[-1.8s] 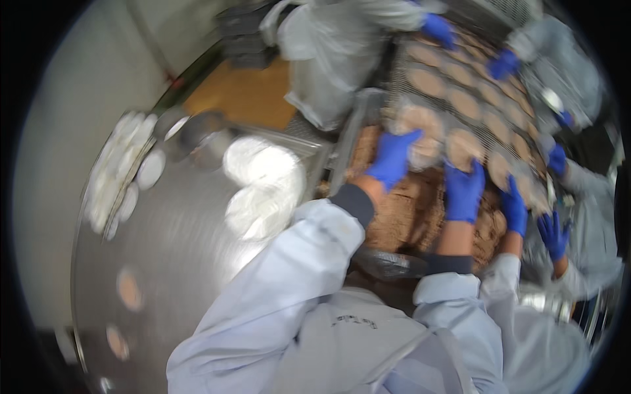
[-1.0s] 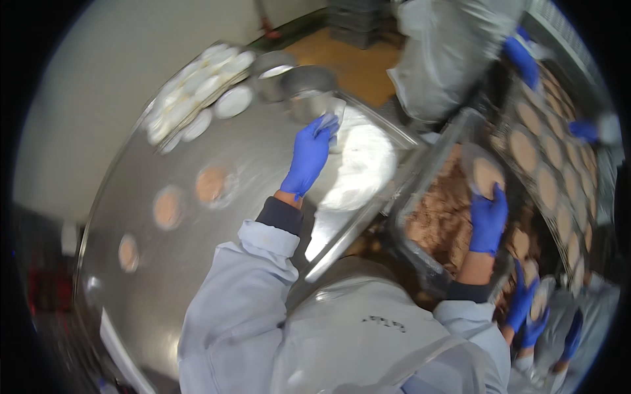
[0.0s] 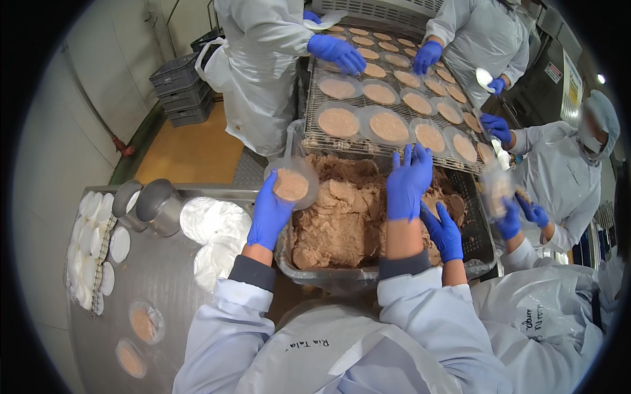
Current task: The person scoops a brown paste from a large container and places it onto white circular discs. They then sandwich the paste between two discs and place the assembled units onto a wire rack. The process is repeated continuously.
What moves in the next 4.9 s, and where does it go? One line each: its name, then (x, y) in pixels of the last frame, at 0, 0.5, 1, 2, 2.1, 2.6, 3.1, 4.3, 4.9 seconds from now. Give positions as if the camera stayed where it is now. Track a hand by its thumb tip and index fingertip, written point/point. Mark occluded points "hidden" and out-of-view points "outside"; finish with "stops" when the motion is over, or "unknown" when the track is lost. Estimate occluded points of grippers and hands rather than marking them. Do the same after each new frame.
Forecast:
patty stack with round liners: (291, 184) (335, 148) (161, 245) hidden hidden hidden outside stops
patty stack with round liners: hidden hidden hidden (334, 133) (336, 102) (315, 128) (319, 164) (310, 156) (142, 311)
patty with round liner: hidden hidden hidden (397, 140) (401, 118) (368, 132) (339, 189) hidden hidden
patty stack with round liners: hidden hidden hidden hidden hidden hidden hidden (368, 158) (295, 189)
left hand: (274, 172)/(285, 167) (336, 145)/(342, 142) (266, 176)/(276, 166) (329, 137)/(329, 132) (333, 108)/(329, 102) (292, 164)/(298, 161) (311, 184)/(309, 171) (293, 152)/(307, 142) (176, 279)/(171, 271)
right hand: (415, 148)/(416, 147) (412, 155)/(398, 149) (298, 170)/(306, 155) (398, 144)/(397, 141) (400, 122)/(397, 121) (387, 146)/(375, 138) (363, 173)/(333, 172) (389, 160)/(380, 155) (332, 173)/(325, 167)

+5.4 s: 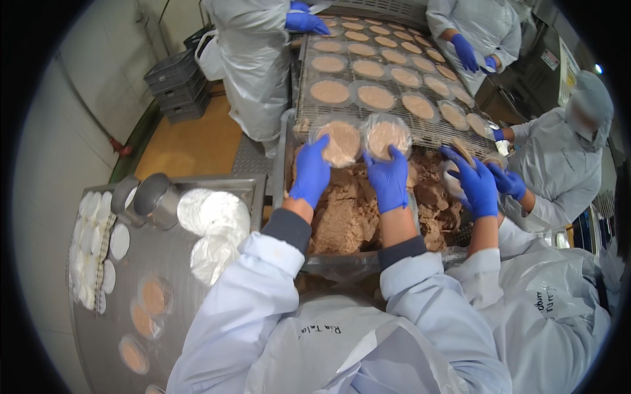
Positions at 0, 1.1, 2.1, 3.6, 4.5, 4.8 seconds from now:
patty stack with round liners: (386, 139) (379, 136) (149, 377) stops
patty stack with round liners: hidden hidden (331, 125) (331, 158) (326, 135) (213, 222)
patty stack with round liners: hidden hidden hidden hidden (386, 134) (364, 169)
left hand: (326, 138)/(328, 131) (317, 144)/(319, 140) (309, 139)/(314, 137) (297, 142)/(328, 137) (324, 143)/(326, 138) (212, 233)/(217, 223)
right hand: (391, 145)/(380, 140) (392, 144)/(386, 136) (396, 133)/(382, 130) (425, 131)/(417, 119) (411, 132)/(387, 139) (376, 161)/(363, 159)

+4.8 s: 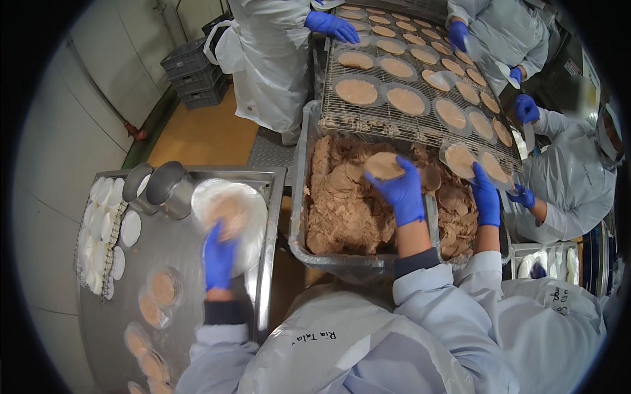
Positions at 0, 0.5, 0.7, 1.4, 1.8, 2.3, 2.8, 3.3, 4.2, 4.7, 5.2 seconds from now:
patty stack with round liners: (227, 214) hidden hidden hidden hidden (129, 377) stops
patty stack with round liners: (385, 165) (400, 114) (406, 121) (299, 165) (329, 144) (296, 178) (153, 354) stops
patty stack with round liners: hidden hidden hidden hidden hidden hidden hidden (347, 126) (355, 115) (346, 187) (351, 102)
left hand: (225, 225)/(230, 214) (183, 219)/(178, 206) (274, 146)/(279, 138) (286, 161)/(294, 155) (315, 129)/(323, 125) (302, 165)/(312, 158) (167, 323)/(166, 312) (345, 139)/(347, 135) (347, 139)/(351, 138) (309, 198)/(316, 175) (219, 247)/(220, 238)
right hand: (398, 158)/(384, 155) (413, 107)/(422, 100) (421, 143)/(410, 138) (398, 114)/(415, 104) (423, 151)/(404, 149) (396, 133)/(386, 127) (373, 133)/(372, 136) (415, 144)/(410, 141) (420, 143)/(405, 136) (379, 168)/(349, 165) (325, 126)/(343, 103)

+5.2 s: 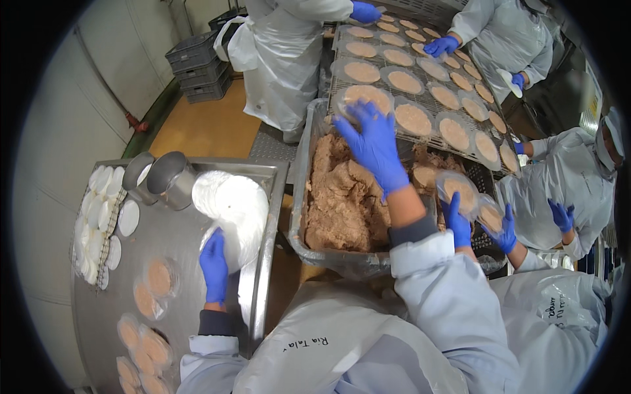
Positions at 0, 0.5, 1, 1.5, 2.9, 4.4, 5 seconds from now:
patty stack with round liners: (365, 101) (368, 128) (211, 225) (135, 279) stops
patty stack with round liners: (413, 119) (416, 139) (391, 155) (402, 158) (427, 125) (189, 283) (189, 283)
left hand: (222, 240)/(223, 231) (374, 137)/(368, 120) (216, 233)/(209, 222) (264, 157)/(269, 149) (327, 130)/(354, 121) (220, 251)/(215, 242) (328, 125)/(335, 118)
right hand: (338, 124)/(356, 102) (434, 146)/(421, 140) (409, 158)/(402, 150) (436, 145)/(420, 134) (439, 132)/(431, 124) (430, 151)/(422, 151) (424, 136)/(412, 137)

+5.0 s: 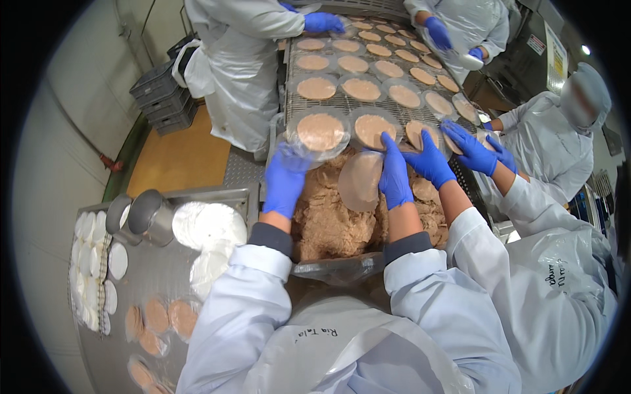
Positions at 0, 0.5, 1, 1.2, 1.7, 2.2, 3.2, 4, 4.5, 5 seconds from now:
patty stack with round liners: (320, 131) (314, 167) (316, 192) (320, 150) (218, 291) (186, 382) stops
patty stack with round liners: hidden hidden (370, 124) (371, 132) (351, 166) (346, 162) (314, 181) (230, 198) outside hidden
left hand: (285, 147)/(291, 139) (313, 163)/(312, 155) (294, 173)/(310, 171) (301, 129)/(318, 126) (213, 293)/(210, 275) (220, 253)/(221, 249) (297, 163)/(309, 162) (232, 197)/(242, 184) (181, 257)/(177, 252) (305, 171)/(314, 168)
right hand: (381, 139)/(370, 142) (340, 170)/(333, 174) (355, 147)/(346, 149) (389, 133)/(376, 132) (366, 163)/(361, 156) (373, 146)/(357, 143) (364, 130)/(388, 107) (265, 187)/(254, 179) (367, 119)/(349, 123) (392, 139)/(390, 131)

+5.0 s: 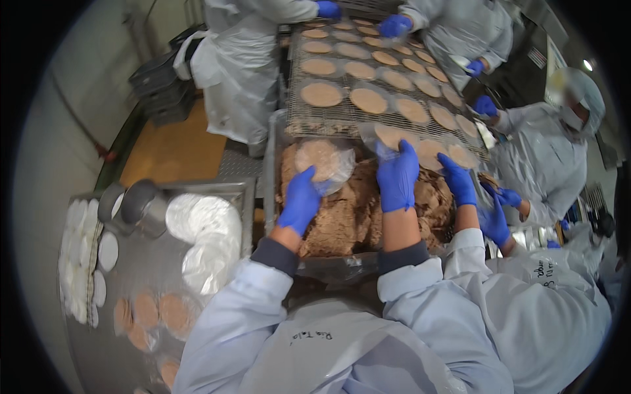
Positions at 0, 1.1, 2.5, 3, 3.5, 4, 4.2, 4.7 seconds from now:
patty stack with round liners: (320, 161) (315, 147) (137, 264) (111, 366) (111, 366) hidden hidden hidden
patty stack with round liners: hidden hidden (378, 153) (341, 176) (403, 114) (309, 170) (314, 159) (301, 172)
left hand: (313, 166)/(322, 164) (306, 158)/(313, 153) (200, 233)/(210, 219) (216, 215)/(223, 213) (286, 139)/(318, 133) (295, 160)/(306, 156) (294, 140)/(316, 142) (284, 159)/(298, 154)
right hand: (404, 138)/(402, 131) (400, 142)/(379, 137) (381, 162)/(377, 156) (360, 167)/(348, 170) (420, 123)/(408, 115) (364, 138)/(355, 138) (405, 146)/(393, 150) (344, 141)/(338, 132)

